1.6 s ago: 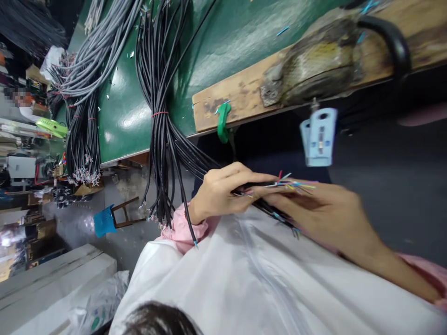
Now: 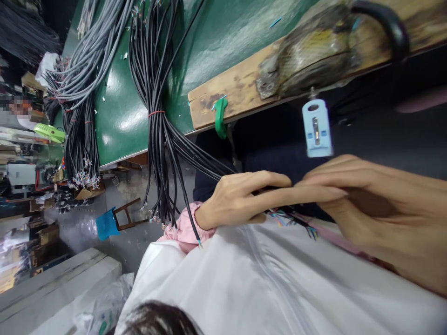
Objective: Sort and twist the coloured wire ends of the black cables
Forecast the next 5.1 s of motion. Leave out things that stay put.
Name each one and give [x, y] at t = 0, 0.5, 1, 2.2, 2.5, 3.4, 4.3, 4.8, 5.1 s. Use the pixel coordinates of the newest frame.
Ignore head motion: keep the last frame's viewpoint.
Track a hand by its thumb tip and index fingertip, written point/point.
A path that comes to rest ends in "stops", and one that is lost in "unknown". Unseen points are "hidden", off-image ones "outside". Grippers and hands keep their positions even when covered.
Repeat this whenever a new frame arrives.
left hand: [270, 195]/[296, 190] [273, 222]/[284, 209] [269, 197]/[281, 189] [316, 163]/[300, 175] [309, 193]/[301, 181] [298, 188]/[275, 175] [295, 190]/[292, 163] [264, 189]/[263, 206] [278, 189]/[283, 176]
right hand: [298, 186]/[302, 198] [302, 193]/[300, 196] [308, 191]/[309, 200] [393, 82]/[318, 144] [376, 151]/[344, 175] [296, 165]/[300, 180] [279, 172]/[283, 185] [289, 180]/[279, 193] [305, 179]/[286, 191]

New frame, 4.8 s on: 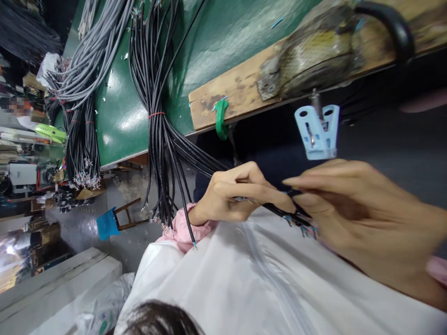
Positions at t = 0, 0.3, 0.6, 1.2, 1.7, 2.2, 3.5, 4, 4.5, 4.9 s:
left hand: [265, 191]/[264, 208] [279, 191]/[284, 178] [318, 198]/[287, 192] [354, 162]/[308, 175] [283, 189]/[293, 182] [262, 187]/[257, 178] [283, 182]/[287, 165] [273, 181]/[286, 168] [286, 176]/[282, 176] [284, 176]/[279, 169]
right hand: [290, 183]/[280, 196] [307, 182]/[287, 193] [331, 129]/[296, 146] [373, 86]/[284, 145] [364, 157]/[330, 178] [253, 201]/[254, 211] [303, 179]/[298, 187] [288, 168]/[294, 180] [301, 180]/[304, 187] [295, 168]/[292, 176]

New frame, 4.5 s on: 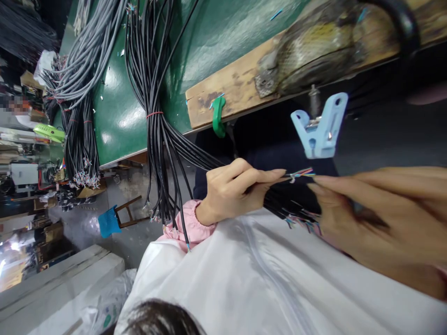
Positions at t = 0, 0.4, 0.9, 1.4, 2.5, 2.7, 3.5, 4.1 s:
left hand: [282, 175]/[279, 175] [281, 174]/[276, 167] [281, 183]/[274, 171] [279, 190]/[292, 177] [275, 187]/[278, 168] [277, 191]/[293, 190] [255, 190]/[274, 204] [311, 198]/[283, 186]
right hand: [298, 179]/[301, 186] [292, 166]/[289, 175] [299, 172]/[292, 183] [305, 181]/[297, 192] [276, 177]/[270, 182] [282, 180]/[280, 187] [330, 181]/[303, 192] [330, 155]/[312, 169]

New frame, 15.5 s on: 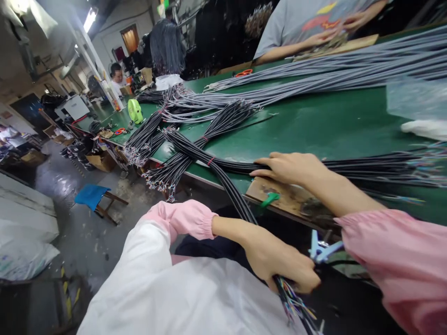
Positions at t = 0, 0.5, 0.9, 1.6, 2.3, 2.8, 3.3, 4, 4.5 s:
black cable bundle with red tie: [241, 168] [236, 167] [246, 165] [251, 163] [254, 163] stops
light blue clothes peg: [323, 250] [323, 250] [323, 250] [323, 250] [323, 250] [323, 250] [333, 252] [339, 248] [344, 245]
left hand: [282, 262]/[294, 262] [246, 248]/[238, 244] [269, 229]/[259, 238] [265, 255]/[266, 260] [274, 284]/[286, 282] [279, 282]/[288, 293] [306, 277]/[310, 292] [317, 284]/[313, 281] [288, 286]/[301, 289]

